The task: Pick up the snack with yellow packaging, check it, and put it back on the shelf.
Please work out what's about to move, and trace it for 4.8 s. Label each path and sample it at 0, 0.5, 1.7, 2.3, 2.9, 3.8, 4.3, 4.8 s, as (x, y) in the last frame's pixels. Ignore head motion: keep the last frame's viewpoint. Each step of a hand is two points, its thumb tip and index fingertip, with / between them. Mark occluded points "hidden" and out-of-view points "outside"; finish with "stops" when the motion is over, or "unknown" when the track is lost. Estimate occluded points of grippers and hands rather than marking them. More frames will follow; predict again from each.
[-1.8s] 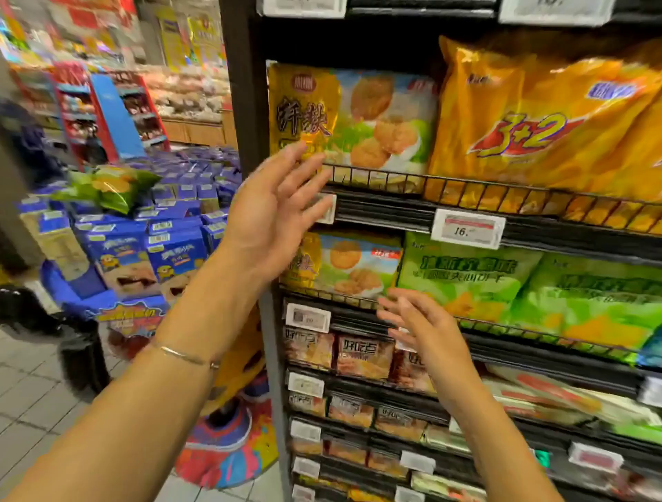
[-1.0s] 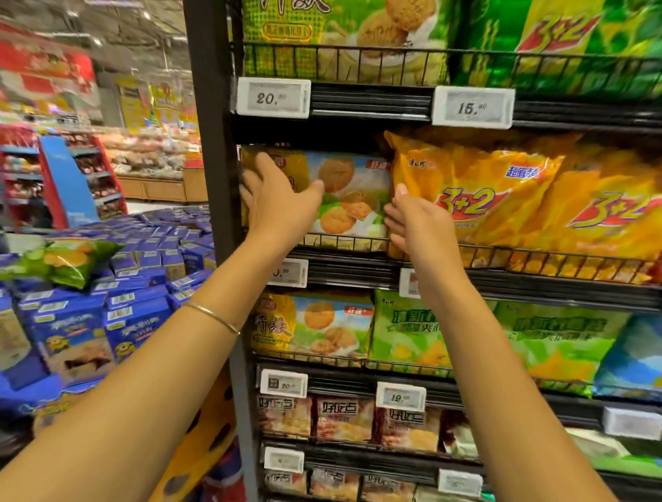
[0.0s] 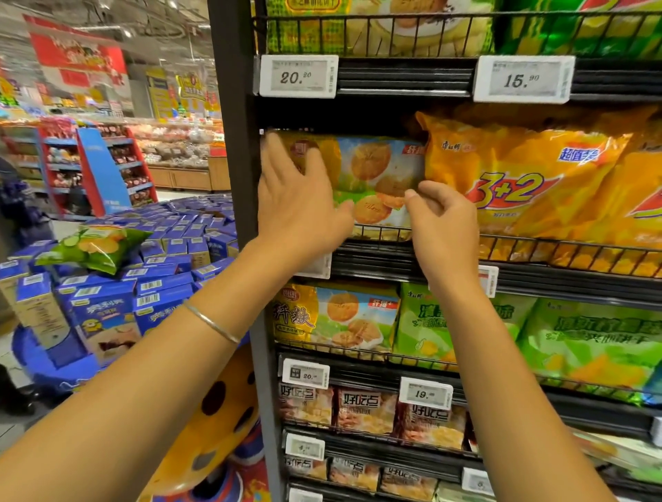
yellow biscuit pack: (350, 186) (345, 193) (368, 178) (379, 161) (453, 186) (352, 417) outside outside
left hand: (345, 201)/(313, 156) (421, 199)/(371, 164) (397, 200)/(371, 153) (398, 171)/(361, 114) (478, 209)/(439, 106) (259, 416)/(290, 396) (224, 489)/(280, 469) outside
right hand: (406, 188)/(417, 177) (464, 194)/(448, 188) (556, 180)/(474, 172) (485, 191)/(458, 167) (459, 222)/(523, 176) (460, 428)/(458, 423) (467, 492)/(426, 468) outside

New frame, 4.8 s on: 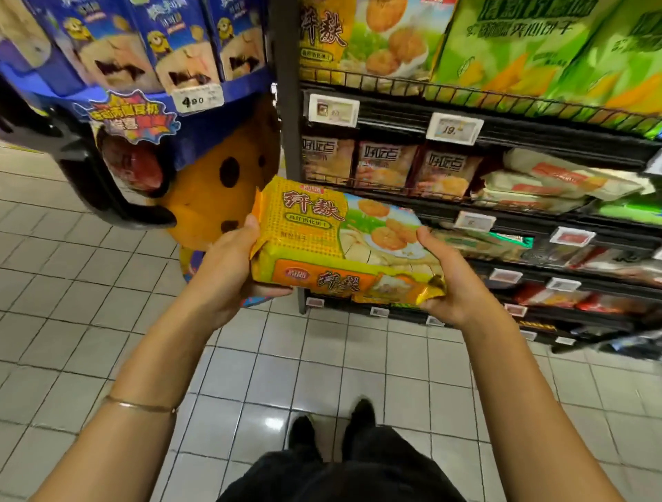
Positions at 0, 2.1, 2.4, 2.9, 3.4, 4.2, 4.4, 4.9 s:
yellow biscuit pack: (346, 243) (244, 234) (295, 207) (332, 199) outside hidden hidden hidden
left hand: (253, 215)/(281, 228) (209, 232)/(254, 218) (206, 207)/(265, 196) (119, 152)/(242, 143) outside unknown
right hand: (415, 229)/(388, 237) (359, 234)/(320, 240) (401, 226)/(353, 235) (454, 182)/(421, 183) outside outside outside unknown

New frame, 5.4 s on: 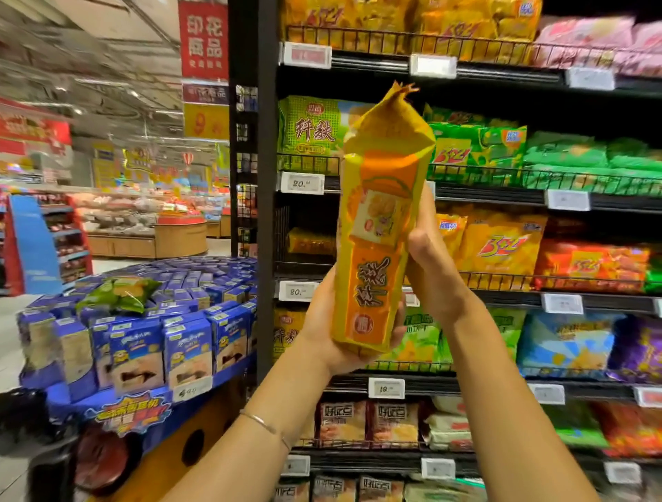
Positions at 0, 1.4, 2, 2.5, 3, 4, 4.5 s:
yellow biscuit pack: (381, 223) (351, 249) (365, 278) (375, 300) (347, 260) (358, 272) (370, 240)
left hand: (363, 260)/(404, 282) (340, 283)/(344, 257) (374, 317)/(338, 257) (323, 275)/(336, 288) (378, 322)/(329, 272) (285, 276)/(304, 277) (295, 225)/(298, 229)
right hand: (390, 226)/(399, 176) (415, 248)/(379, 248) unknown

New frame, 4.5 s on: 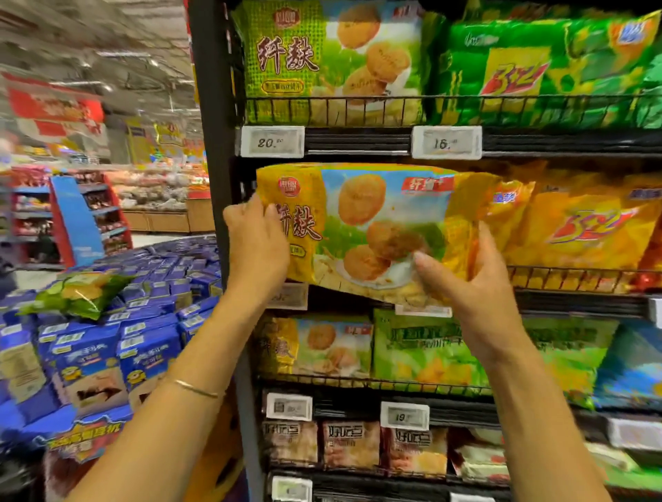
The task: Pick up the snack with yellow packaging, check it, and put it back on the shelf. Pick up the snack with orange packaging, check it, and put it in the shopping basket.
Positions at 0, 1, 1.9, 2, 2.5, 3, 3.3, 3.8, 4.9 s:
yellow biscuit pack: (367, 230) (338, 204) (324, 206) (320, 206) (317, 212) (316, 223) stops
orange 3+2 cracker bag: (505, 212) (505, 212) (505, 212) (505, 212) (505, 212) (505, 212) (505, 212) (505, 212) (500, 225)
left hand: (266, 206)/(274, 210) (355, 220)/(305, 164) (350, 203)/(315, 170) (352, 203)/(318, 171) (356, 211)/(315, 189) (355, 216)/(329, 194) (350, 221)/(327, 188) (423, 223)/(403, 202) (429, 202)/(411, 201)
right hand: (414, 260)/(439, 214) (374, 230)/(404, 204) (365, 223)/(394, 198) (367, 231)/(389, 205) (355, 238)/(370, 226) (358, 239)/(377, 216) (418, 238)/(416, 228) (550, 210)/(514, 219) (563, 222)/(556, 194)

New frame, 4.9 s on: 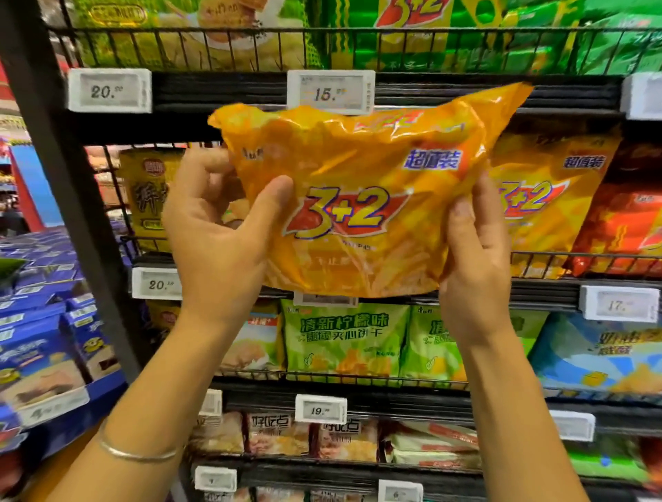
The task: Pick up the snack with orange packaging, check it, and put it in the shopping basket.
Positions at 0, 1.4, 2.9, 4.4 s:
orange 3+2 cracker bag: (357, 202) (324, 490) outside outside
left hand: (277, 170)/(247, 169) (217, 467)/(281, 452) outside unknown
right hand: (456, 197)/(457, 160) (403, 487)/(373, 470) outside outside

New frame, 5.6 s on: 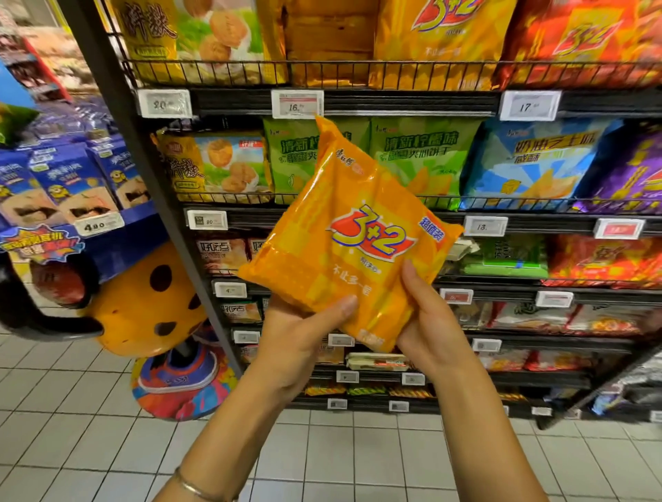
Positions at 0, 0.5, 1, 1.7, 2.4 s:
orange 3+2 cracker bag: (355, 240) (389, 227) (406, 250) (355, 275) (355, 287)
left hand: (362, 304)/(339, 258) (403, 322)/(370, 247) (367, 278)/(360, 256) (319, 286)/(333, 258) (334, 281)/(314, 257)
right hand: (393, 261)/(374, 249) (413, 236)/(392, 224) (412, 255)/(376, 265) (417, 264)/(402, 251) (424, 259)/(402, 241)

